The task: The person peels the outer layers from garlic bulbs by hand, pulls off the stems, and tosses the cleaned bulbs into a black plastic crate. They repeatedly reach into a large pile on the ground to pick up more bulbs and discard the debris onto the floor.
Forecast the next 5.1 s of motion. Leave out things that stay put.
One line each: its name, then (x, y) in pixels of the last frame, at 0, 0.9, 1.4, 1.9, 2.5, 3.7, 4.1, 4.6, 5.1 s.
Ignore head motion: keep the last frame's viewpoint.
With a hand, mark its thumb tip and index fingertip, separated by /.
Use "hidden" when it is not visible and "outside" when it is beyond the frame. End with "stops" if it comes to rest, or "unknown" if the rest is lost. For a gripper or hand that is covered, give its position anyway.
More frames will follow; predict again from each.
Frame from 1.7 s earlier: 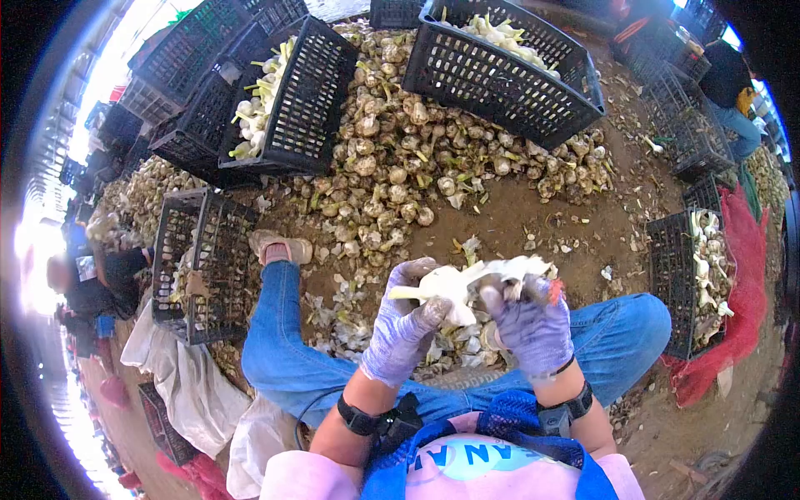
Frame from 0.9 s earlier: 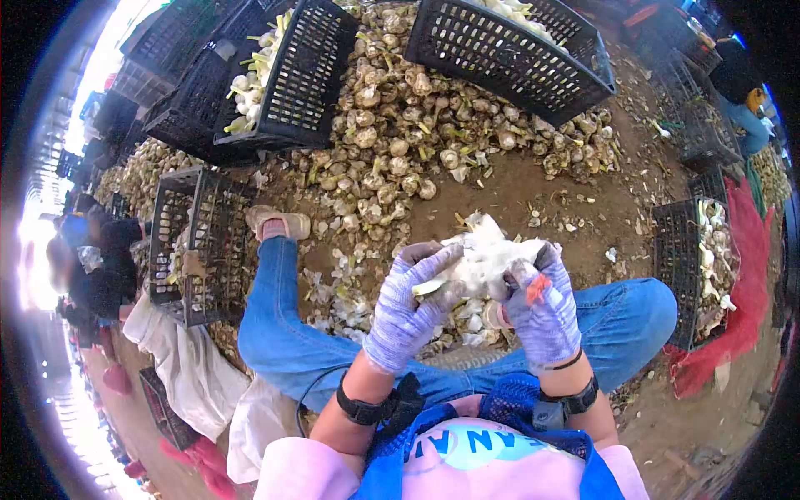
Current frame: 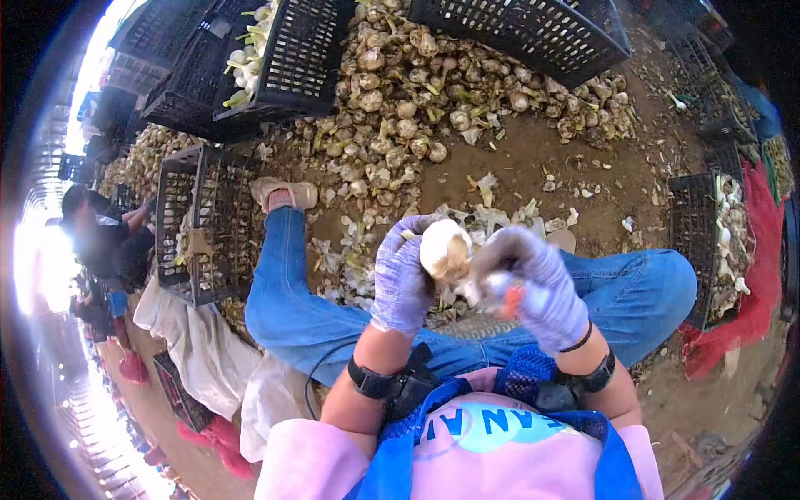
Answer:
garlic bulb: (445, 249) (440, 226) (453, 254) (463, 241) (463, 255) (435, 264) (418, 224) (233, 31) hidden
left hand: (427, 233)/(441, 220) (411, 227)/(425, 210) (428, 248)/(434, 223) (454, 268)/(439, 229) (428, 260)/(433, 235) (416, 241)/(439, 233) (403, 184)/(415, 179) (217, 51)/(229, 50) (419, 138)/(412, 118)
right hand: (481, 292)/(477, 270) (497, 242)/(503, 201) (479, 288)/(487, 253) (476, 272)/(484, 245) (501, 235)/(493, 220) (461, 259)/(453, 222) (452, 243)/(448, 233) (479, 260)/(477, 247) (484, 240)/(482, 240)

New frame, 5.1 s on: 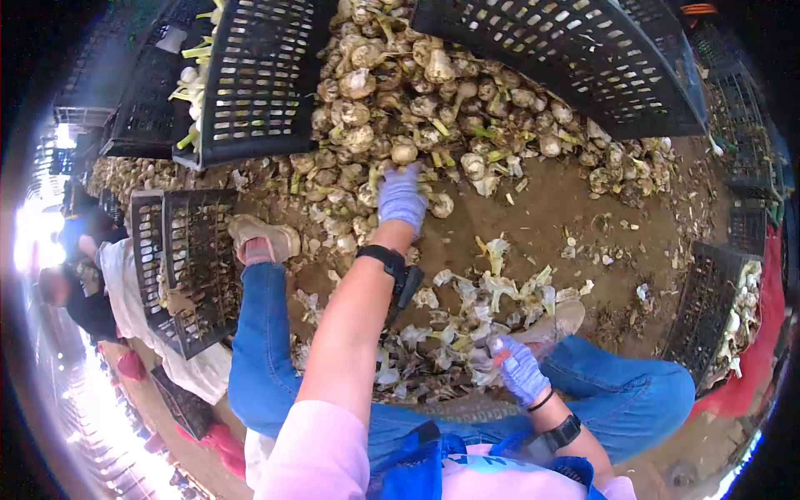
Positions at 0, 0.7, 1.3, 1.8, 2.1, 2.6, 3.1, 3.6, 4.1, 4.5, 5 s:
garlic bulb: hidden (460, 469) (444, 479) (453, 483) (452, 486) (428, 496) (451, 498) (460, 487) (461, 489) (458, 486) (450, 472)
left hand: (420, 195)/(412, 166) (471, 476)/(461, 452) (400, 496)/(466, 457) outside/(457, 446) outside/(439, 460) outside/(408, 473) outside/(457, 465) (465, 483)/(464, 482) (464, 482)/(470, 488) (462, 479)/(462, 480) (441, 499)/(449, 440)
right hand: (487, 353)/(486, 344) (490, 472)/(494, 446) (483, 481)/(492, 468) (517, 484)/(506, 459) (540, 495)/(514, 469) (523, 493)/(527, 457) (488, 486)/(485, 464) (482, 490)/(485, 469) (482, 495)/(486, 467) (483, 495)/(483, 468) (488, 481)/(490, 457)

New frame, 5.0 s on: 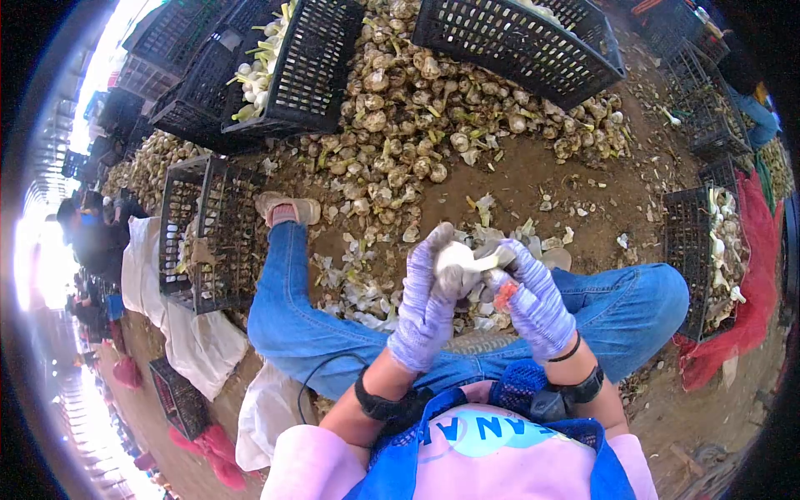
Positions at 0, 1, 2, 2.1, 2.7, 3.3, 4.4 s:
garlic bulb: (455, 264) (461, 282) (431, 253) (420, 240) outside hidden hidden
left hand: (449, 269)/(450, 235) (490, 316)/(456, 256) (410, 247)/(424, 231) (405, 243)/(417, 225) (389, 6)/(393, 0) (424, 159)/(430, 145) (469, 301)/(468, 250)
right hand: (492, 277)/(488, 254) (492, 285)/(489, 264) (459, 305)/(451, 286) (456, 319)/(444, 304) (494, 260)/(489, 253) (492, 244)/(485, 233) (493, 284)/(485, 255)

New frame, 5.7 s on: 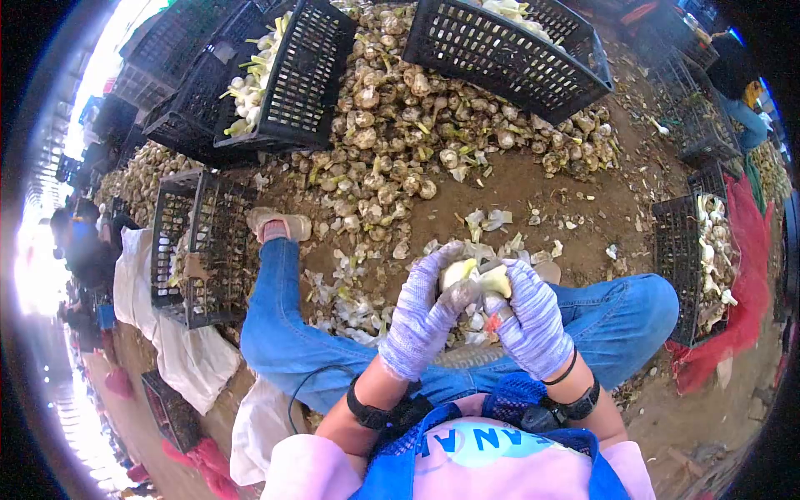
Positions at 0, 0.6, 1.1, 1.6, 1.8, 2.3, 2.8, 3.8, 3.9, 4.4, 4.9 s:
small garlic bulb: (458, 280) (450, 291) (458, 301) (429, 277) (426, 279) (389, 247) (400, 265) (435, 319) (435, 321) (438, 319) (435, 332)
left hand: (467, 288)/(459, 252) (462, 318)/(458, 255) (479, 324)/(463, 281) (406, 292)/(402, 262) (412, 284)/(411, 257) (369, 248)/(376, 240) (373, 217)/(370, 201) (471, 326)/(440, 266) (466, 326)/(440, 264) (478, 335)/(440, 265) (429, 269)/(464, 290)
right hand: (493, 301)/(496, 272) (536, 260)/(528, 234) (488, 307)/(488, 284) (563, 253)/(548, 248) (500, 298)/(496, 261) (450, 318)/(445, 307) (462, 284)/(460, 277) (485, 290)/(478, 275) (486, 293)/(480, 275) (486, 283)/(481, 273) (490, 298)/(491, 272)

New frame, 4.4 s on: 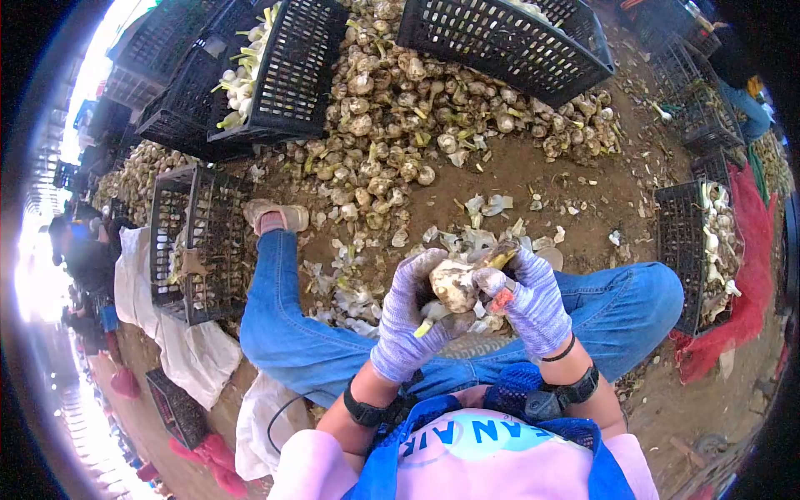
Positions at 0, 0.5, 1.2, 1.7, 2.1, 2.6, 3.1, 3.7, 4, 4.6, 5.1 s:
small garlic bulb: (435, 312) (434, 324) (418, 305) (407, 290) (428, 311) (431, 308) (388, 288) (303, 181) (317, 196) (362, 243) (433, 315)
garlic bulb: (455, 284) (457, 289) (465, 264) (412, 240) (454, 265) (451, 272) (406, 258) hidden hidden hidden hidden
garlic bulb: hidden hidden hidden hidden hidden hidden hidden hidden hidden (462, 234) (460, 292)
left hand: (478, 329)/(437, 255) (426, 259)/(463, 280) (451, 274)/(448, 255) (386, 253)/(396, 234) (441, 278)/(444, 258) (422, 262)/(430, 260) (377, 247)/(384, 244) (302, 158)/(298, 157) (343, 195)/(333, 189) (466, 255)/(457, 211) (467, 323)/(456, 258)
right hand: (485, 274)/(480, 264) (490, 289)/(491, 261) (535, 262)/(510, 242) (584, 272)/(574, 218) (480, 291)/(479, 272) (541, 238)/(546, 226) (512, 232)/(517, 229) (478, 272)/(475, 258) (478, 275)/(482, 267) (485, 242)/(476, 221) (487, 287)/(483, 264)

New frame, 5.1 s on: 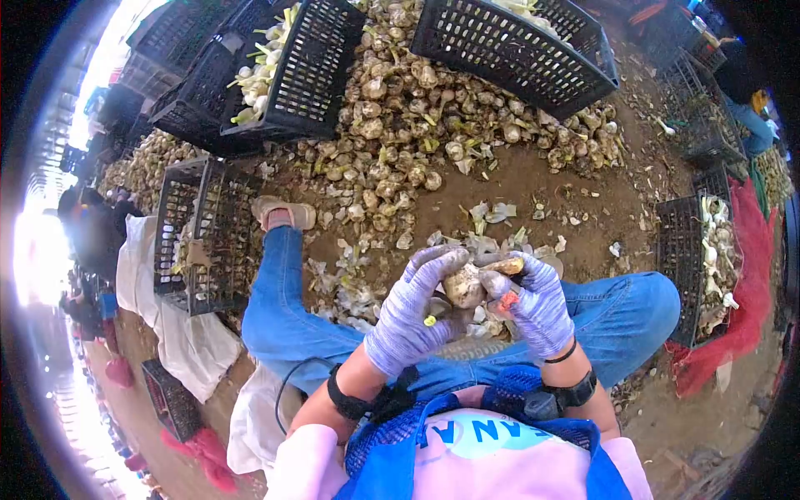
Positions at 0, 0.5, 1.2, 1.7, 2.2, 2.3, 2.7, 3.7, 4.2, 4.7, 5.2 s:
small garlic bulb: (438, 307) (429, 311) (431, 330) (427, 311) (433, 296) (429, 296) (425, 297) (415, 298) (391, 282) (266, 131) hidden
garlic bulb: (464, 286) (453, 287) (450, 282) (449, 273) (457, 265) (454, 266) (451, 274) (429, 254) (407, 250) (251, 94) hidden
left hand: (469, 318)/(461, 254) (458, 321)/(452, 257) (456, 308)/(449, 256) (438, 268)/(446, 251) (448, 267)/(444, 246) (439, 266)/(440, 252) (443, 284)/(435, 258) (406, 257)/(423, 255) (380, 240)/(390, 237) (263, 108)/(265, 108) (384, 167)/(372, 157)
right hand: (490, 282)/(486, 261) (484, 287)/(479, 264) (481, 292)/(471, 274) (479, 301)/(469, 281) (477, 298)/(469, 273) (507, 286)/(483, 266) (480, 297)/(484, 268) (560, 240)/(544, 217) (525, 233)/(521, 217) (476, 289)/(474, 277) (472, 282)/(477, 271)

